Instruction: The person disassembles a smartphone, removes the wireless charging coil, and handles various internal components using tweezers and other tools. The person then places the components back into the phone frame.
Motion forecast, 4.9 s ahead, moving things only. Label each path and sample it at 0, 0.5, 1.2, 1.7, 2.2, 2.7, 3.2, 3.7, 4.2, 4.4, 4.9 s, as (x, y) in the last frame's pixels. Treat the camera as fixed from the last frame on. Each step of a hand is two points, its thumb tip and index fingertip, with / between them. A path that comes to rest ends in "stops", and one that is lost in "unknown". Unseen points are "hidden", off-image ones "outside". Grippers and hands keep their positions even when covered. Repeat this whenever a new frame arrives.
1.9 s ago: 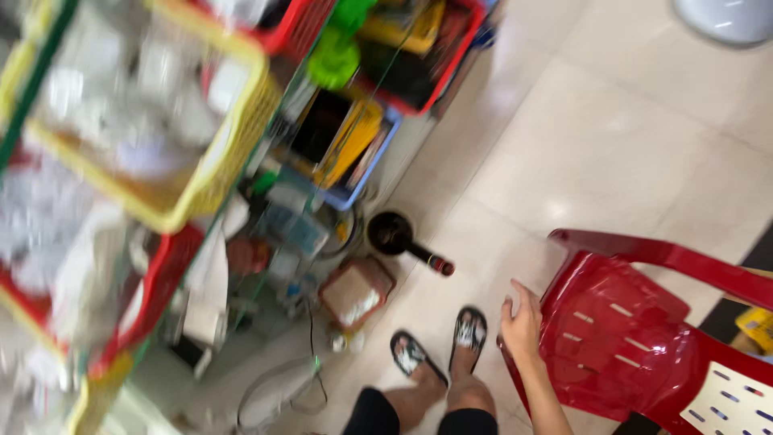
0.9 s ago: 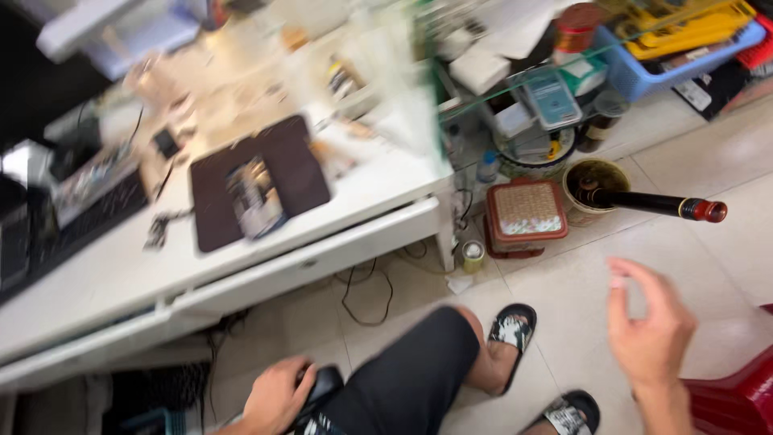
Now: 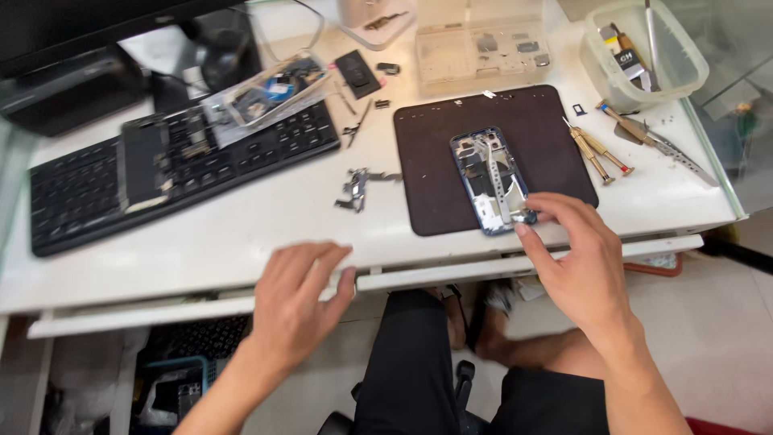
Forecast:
left hand: (347, 276)/(345, 254) (350, 290)/(341, 262) (348, 300)/(332, 284) (350, 271)/(342, 266) (361, 261)/(344, 272) (375, 255)/(361, 246) (366, 249)/(351, 254) (357, 254)/(345, 249) (331, 255)/(321, 243) (323, 244)/(312, 229) (325, 233)/(310, 227)
right hand: (520, 227)/(529, 198) (462, 248)/(455, 219) (452, 245)/(448, 222) (495, 254)/(485, 236) (502, 253)/(493, 235) (498, 263)/(487, 241) (499, 256)/(489, 234) (494, 260)/(485, 239) (501, 269)/(492, 252) (502, 280)/(494, 263) (509, 284)/(498, 272)

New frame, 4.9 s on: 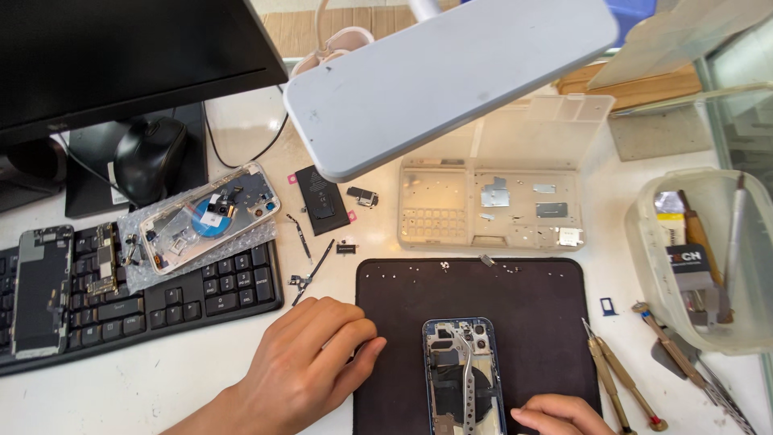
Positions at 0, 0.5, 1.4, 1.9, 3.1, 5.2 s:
left hand: (378, 341)/(367, 334) (375, 338)/(362, 332) (379, 336)/(370, 326) (378, 337)/(375, 325) (380, 334)/(377, 323) (374, 328)/(366, 318)
right hand: (532, 434)/(524, 415) (533, 426)/outside (530, 430)/(531, 422) outside/(533, 420) (642, 399)/(646, 381) unknown

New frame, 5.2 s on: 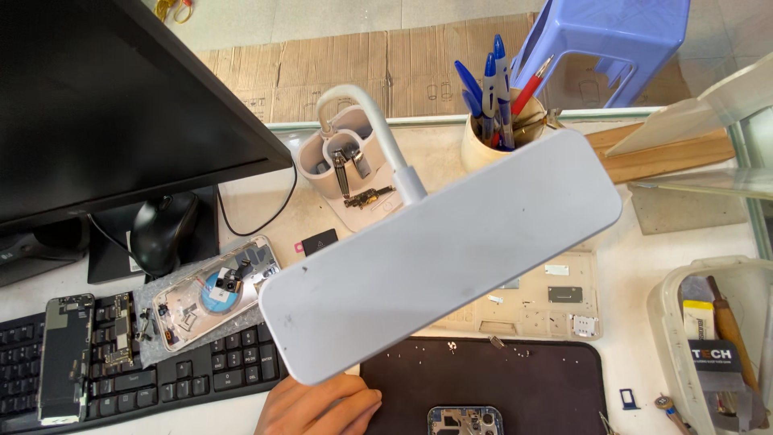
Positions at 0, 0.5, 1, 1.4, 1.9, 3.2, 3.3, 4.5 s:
blue smartphone frame: (465, 423) (465, 423) (465, 423) (465, 423) (465, 423) (465, 423) (465, 423) outside
left hand: (377, 405)/(368, 397) (354, 378)/(345, 366) (405, 298)/(407, 278) (411, 296)/(416, 281) (399, 296)/(410, 284) outside outside outside

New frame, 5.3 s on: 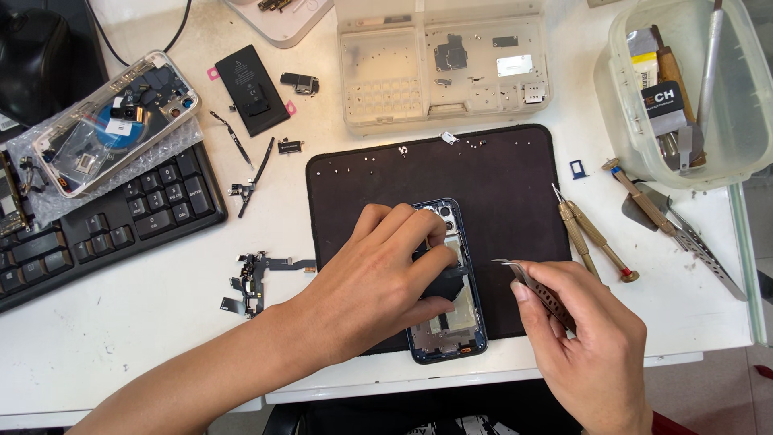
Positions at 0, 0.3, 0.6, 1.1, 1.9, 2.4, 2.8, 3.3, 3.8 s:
curved perforated metal tweezers: (542, 295) (530, 314) (533, 317) (530, 306) (530, 295) (516, 287) (505, 292) (542, 306) (489, 281)
black wireless charging coil: (442, 279) (442, 279) (442, 279) (442, 279) (442, 279) (432, 279) (429, 281) (422, 285) (419, 281)
left hand: (442, 315)/(449, 263) (420, 326)/(439, 253) (413, 331)/(433, 253) (409, 326)/(431, 253) (407, 322)/(424, 254) (408, 322)/(425, 252) (412, 324)/(423, 248) (406, 325)/(420, 265) (395, 346)/(427, 231)
right hand: (522, 290)/(525, 264) (529, 332)/(505, 288) (538, 340)/(503, 306) (521, 332)/(489, 299) (521, 320)/(485, 289) (494, 306)/(465, 278) (477, 313)/(473, 289) (479, 328)/(484, 276) (417, 282)/(430, 292)

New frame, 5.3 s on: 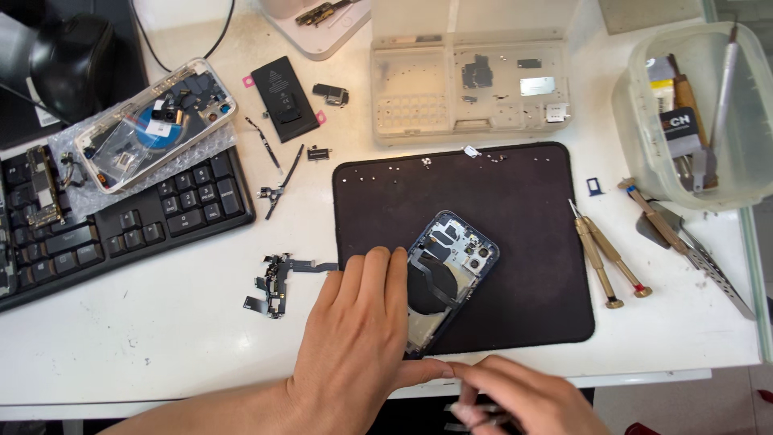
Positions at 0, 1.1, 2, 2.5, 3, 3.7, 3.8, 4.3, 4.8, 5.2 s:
blue smartphone frame: (437, 288) (449, 311) (445, 308) (444, 309) (440, 309) stops
curved perforated metal tweezers: (486, 413) (568, 306) (561, 302) (558, 300) (555, 285) (537, 284) (536, 283) (532, 274) (547, 284) (545, 286)
left hand: (445, 377)/(389, 260) (402, 336)/(451, 268) (406, 349)/(451, 271) (405, 351)/(452, 273) (405, 353)/(445, 268) (412, 357)/(438, 270) stops
right hand: (472, 399)/(464, 367) (525, 290)/(514, 275) (519, 288)/(503, 272) (521, 285)/(500, 271) (514, 284)/(500, 265) (558, 305)/(519, 275) (555, 303)/(517, 273) (562, 290)/(508, 264) (560, 299)/(531, 269) (556, 304)/(531, 275)

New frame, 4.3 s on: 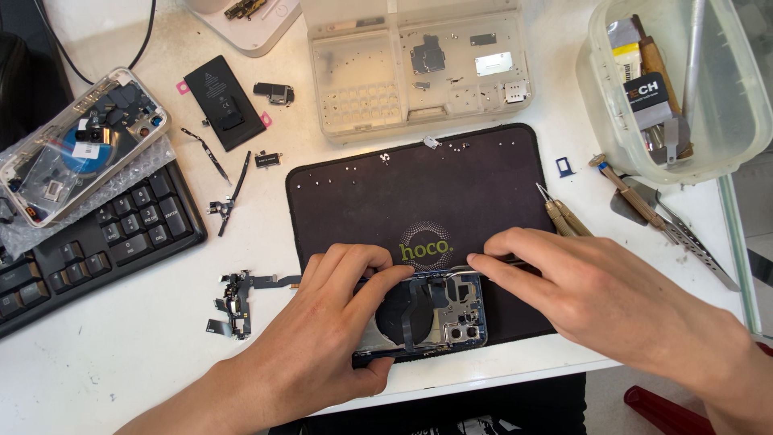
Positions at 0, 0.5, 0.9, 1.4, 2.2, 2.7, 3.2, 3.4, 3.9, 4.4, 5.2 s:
curved perforated metal tweezers: (505, 266) (519, 276) (518, 279) (515, 282) (518, 277) (515, 278) (518, 278) (511, 277) (514, 287) (511, 287) (505, 286)
right hand: (537, 280)/(480, 258) (534, 291)/(501, 263) (531, 296)/(502, 268) (532, 300)/(500, 270) (530, 295)/(499, 269) (519, 296)/(491, 267) (519, 300)/(498, 266) (513, 296)/(490, 267) (506, 311)/(489, 279) (503, 310)/(484, 278) (496, 307)/(475, 277)

